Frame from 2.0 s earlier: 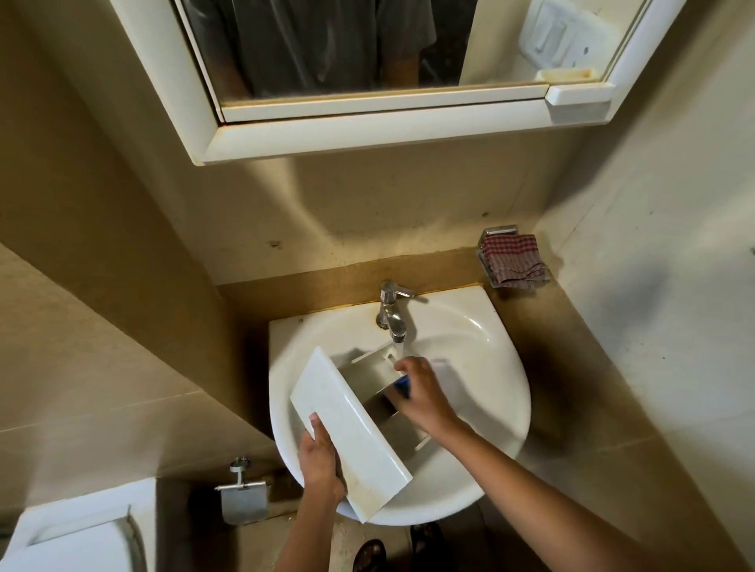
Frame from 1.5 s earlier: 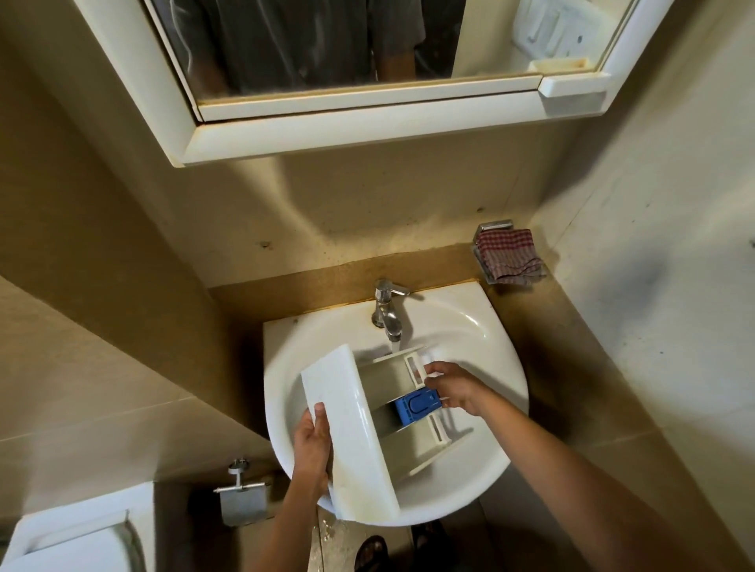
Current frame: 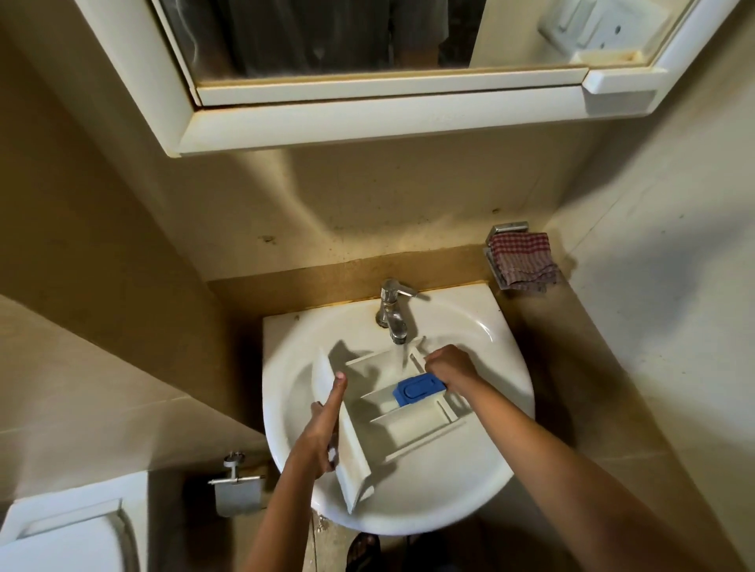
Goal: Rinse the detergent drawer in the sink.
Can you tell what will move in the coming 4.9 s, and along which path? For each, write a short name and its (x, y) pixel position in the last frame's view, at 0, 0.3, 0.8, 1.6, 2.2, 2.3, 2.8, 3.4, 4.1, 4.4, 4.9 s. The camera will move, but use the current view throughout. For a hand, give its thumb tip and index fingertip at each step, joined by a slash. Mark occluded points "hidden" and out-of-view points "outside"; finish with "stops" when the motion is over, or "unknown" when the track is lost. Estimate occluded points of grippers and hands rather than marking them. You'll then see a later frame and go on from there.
white detergent drawer with blue insert: (383, 413) (373, 420) (375, 420) (402, 415) (405, 407) (405, 406) (400, 407) (405, 417) (385, 413) (358, 409) (340, 394)
left hand: (340, 370)/(333, 402) (337, 401)/(340, 426) (331, 402)/(372, 441) (362, 414)/(363, 410) (358, 383)/(359, 402) (362, 383)/(361, 401) (365, 378)/(356, 390) (364, 387)/(365, 410) (276, 384)/(348, 413) (269, 361)/(321, 393) (313, 381)/(301, 404)
right hand: (433, 368)/(429, 375) (417, 357)/(416, 362) (437, 352)/(431, 353) (436, 344)/(456, 352) (409, 351)/(414, 346) (394, 355)/(403, 347) (428, 357)/(424, 344) (394, 380)/(396, 348) (438, 369)/(433, 366) (419, 405)/(423, 383) (435, 390)/(416, 369)

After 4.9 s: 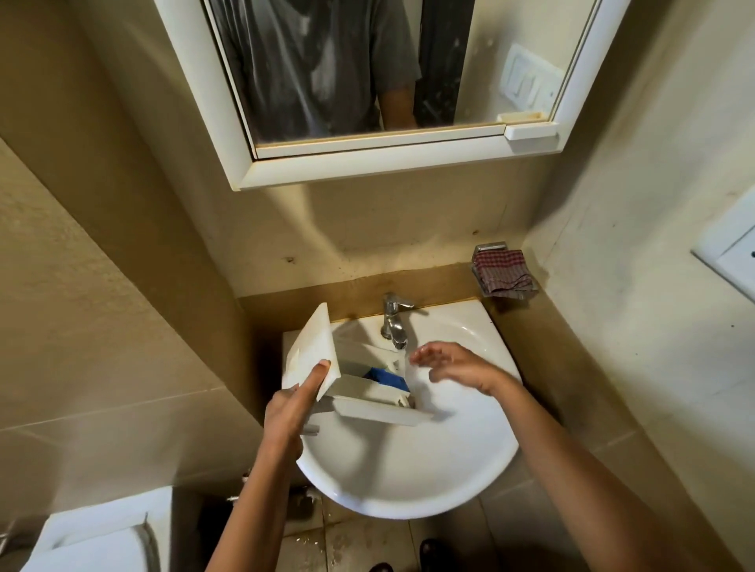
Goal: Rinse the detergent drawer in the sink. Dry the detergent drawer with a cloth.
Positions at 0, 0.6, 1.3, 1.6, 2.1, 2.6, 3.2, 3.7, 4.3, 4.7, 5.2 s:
white detergent drawer with blue insert: (348, 377) (337, 352) (357, 347) (357, 349) (351, 372) (348, 372) (346, 369) (329, 398) outside outside hidden
red checkered cloth: (504, 271) (504, 271) (504, 271) (504, 271) (504, 271) (494, 266) (492, 268) (482, 277) (330, 424) outside hidden
left hand: (326, 363)/(316, 389) (362, 370)/(325, 379) (369, 369)/(341, 361) (326, 342)/(315, 351) (319, 365)/(320, 387) (302, 394)/(325, 410) (301, 381)/(322, 394) (279, 414)/(302, 419) outside unknown
right hand: (429, 379)/(412, 361) (399, 319)/(395, 318) (382, 322)/(376, 318) (384, 322)/(378, 318) (388, 312)/(384, 314) (479, 298)/(492, 275) (498, 261)/(498, 269) (513, 253)/(502, 256) (324, 382)/(314, 414) outside unknown

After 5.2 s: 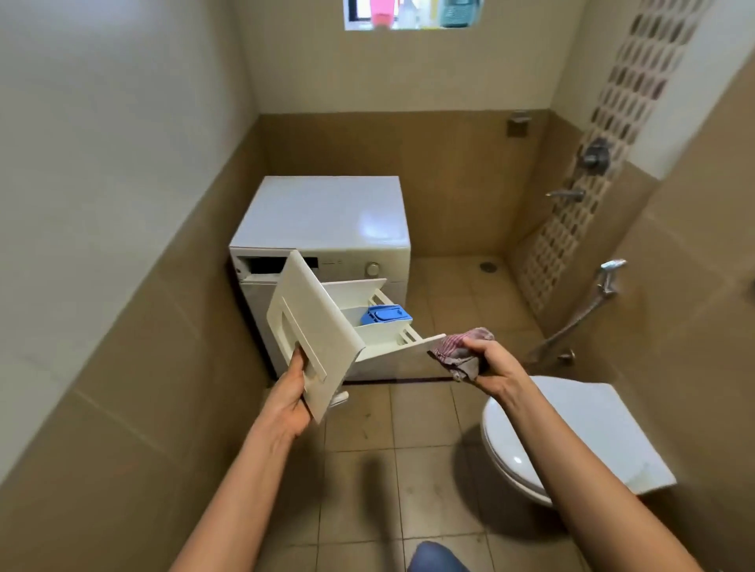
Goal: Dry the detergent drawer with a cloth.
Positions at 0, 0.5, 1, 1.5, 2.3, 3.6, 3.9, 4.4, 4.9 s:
white detergent drawer with blue insert: (342, 330) (292, 240) (293, 198) (302, 193) (307, 201) (325, 188) (324, 189) (322, 182) (311, 184)
red checkered cloth: (461, 353) (365, 252) (354, 201) (349, 183) (360, 177) (298, 169) (306, 178) (329, 173) (330, 173)
left hand: (305, 346)/(324, 349) (267, 252)/(283, 254) (279, 205)/(291, 210) (287, 196)/(298, 204) (280, 201)/(296, 210) (298, 181)/(298, 180) (298, 183)/(295, 186) (301, 187)/(294, 190) (303, 194)/(308, 195)
right hand: (461, 346)/(458, 343) (368, 257)/(366, 253) (359, 212)/(357, 208) (357, 195)/(358, 190) (366, 189)/(370, 186) (300, 179)/(303, 174) (311, 186)/(313, 185) (338, 187)/(337, 185) (321, 191)/(337, 177)

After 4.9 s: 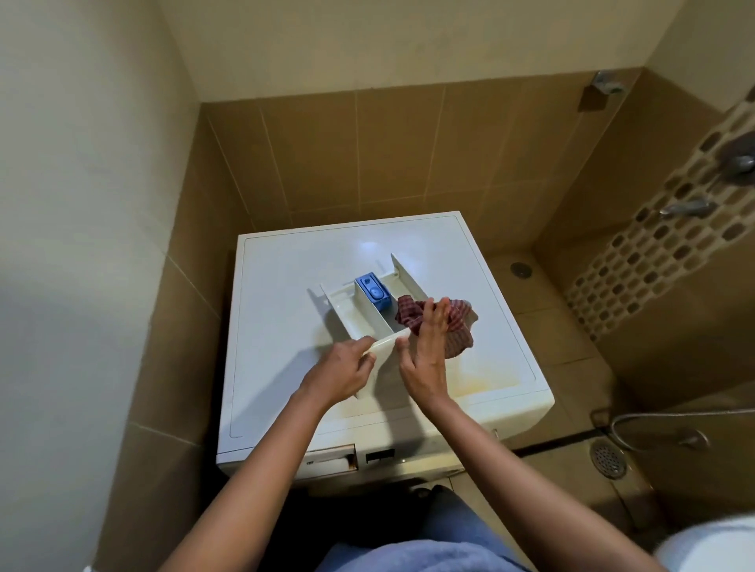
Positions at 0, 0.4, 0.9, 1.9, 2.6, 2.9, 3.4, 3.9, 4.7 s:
white detergent drawer with blue insert: (380, 318) (384, 325) (394, 327) (395, 321) (396, 322) (394, 324) (386, 320) (395, 322) (398, 324)
red checkered cloth: (439, 322) (439, 312) (417, 360) (440, 330) (454, 336) (426, 364) (471, 314) (438, 359) (413, 366)
left hand: (372, 350)/(376, 341) (397, 347)/(376, 360) (403, 326)/(395, 333) (398, 329)/(398, 348) (398, 328)/(390, 332) (396, 329)/(389, 335) (393, 331)/(395, 344) (411, 333)/(408, 339) (405, 322)/(396, 342)
right hand: (402, 333)/(431, 299) (459, 311)/(450, 294) (378, 383)/(381, 359) (402, 333)/(420, 318) (420, 334)/(441, 326) (388, 355)/(398, 356) (446, 311)/(469, 318) (408, 348)/(414, 342) (374, 367)/(378, 364)

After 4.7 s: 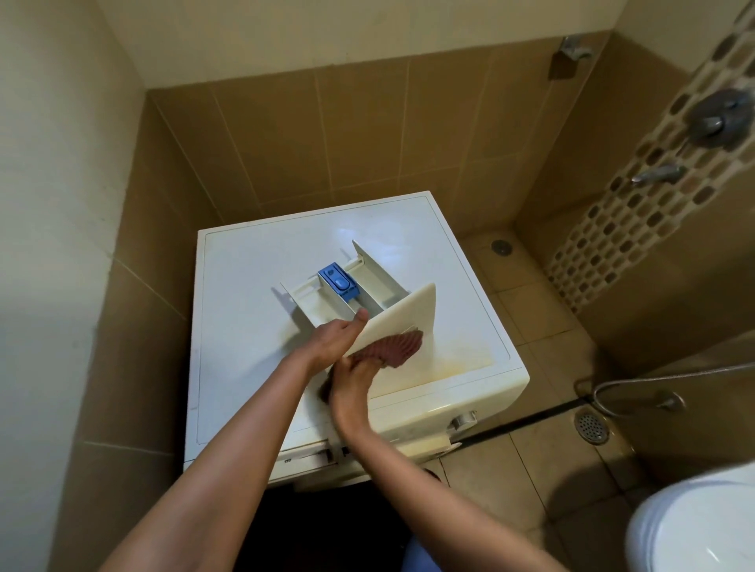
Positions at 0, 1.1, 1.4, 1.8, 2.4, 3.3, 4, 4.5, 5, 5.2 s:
white detergent drawer with blue insert: (363, 311) (364, 310) (360, 308) (357, 288) (349, 273) (351, 274) (337, 256) (335, 266) (365, 273) (350, 287)
red checkered cloth: (382, 353) (353, 380) (412, 338) (381, 332) (367, 272) (403, 253) (374, 301) (383, 251) (338, 237) (374, 205)
left hand: (368, 309)/(364, 329) (380, 338)/(375, 331) (368, 327)/(367, 325) (362, 300)/(360, 304) (324, 257)/(337, 298) (357, 289)/(358, 289) (339, 258)/(343, 270) (334, 273)/(342, 279) (332, 254)/(351, 281) (371, 288)/(354, 297)
right hand: (341, 357)/(347, 353) (326, 381)/(341, 368) (386, 331)/(398, 323) (343, 355)/(369, 331) (337, 314)/(353, 275) (420, 231)/(421, 223) (345, 311)/(381, 297) (366, 282)/(383, 251) (341, 285)/(331, 245) (369, 234)/(358, 206)

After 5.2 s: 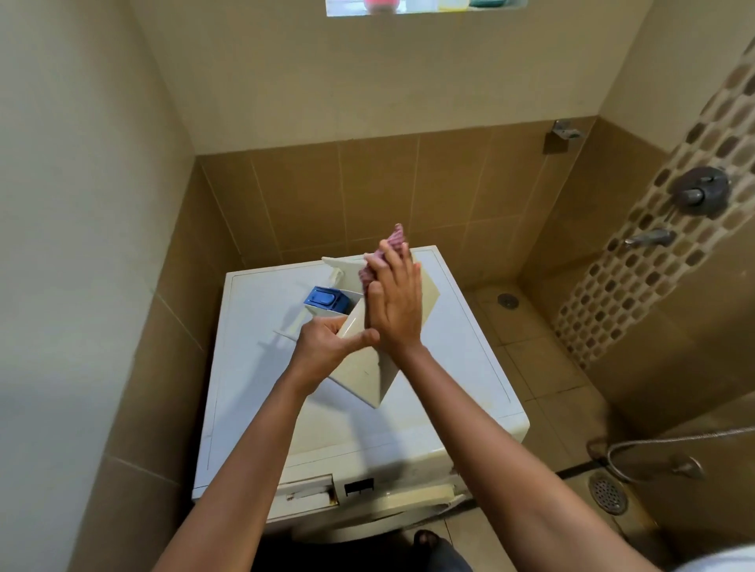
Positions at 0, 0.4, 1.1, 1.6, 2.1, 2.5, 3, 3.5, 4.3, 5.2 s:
white detergent drawer with blue insert: (360, 324) (359, 330) (373, 344) (362, 371) (350, 375) (349, 372) (346, 374) (350, 375) (358, 374) (367, 372)
red checkered cloth: (383, 256) (414, 278) (419, 373) (368, 436) (402, 355) (393, 375) (381, 385) (351, 399) (344, 375) (350, 390)
left hand: (378, 325)/(363, 334) (361, 356)/(361, 350) (333, 349)/(329, 338) (312, 357)/(317, 352) (345, 354)/(297, 341) (317, 356)/(296, 334) (313, 348)/(296, 322) (311, 344)/(299, 325) (319, 337)/(306, 331) (321, 338)/(312, 329)
right hand: (378, 279)/(369, 256) (435, 267)/(415, 287) (435, 351)/(408, 355) (369, 401)/(359, 424) (393, 363)/(397, 381) (361, 394)/(377, 405) (392, 411)/(393, 403) (363, 417)/(347, 405) (355, 408)/(342, 376) (349, 390)/(350, 391)

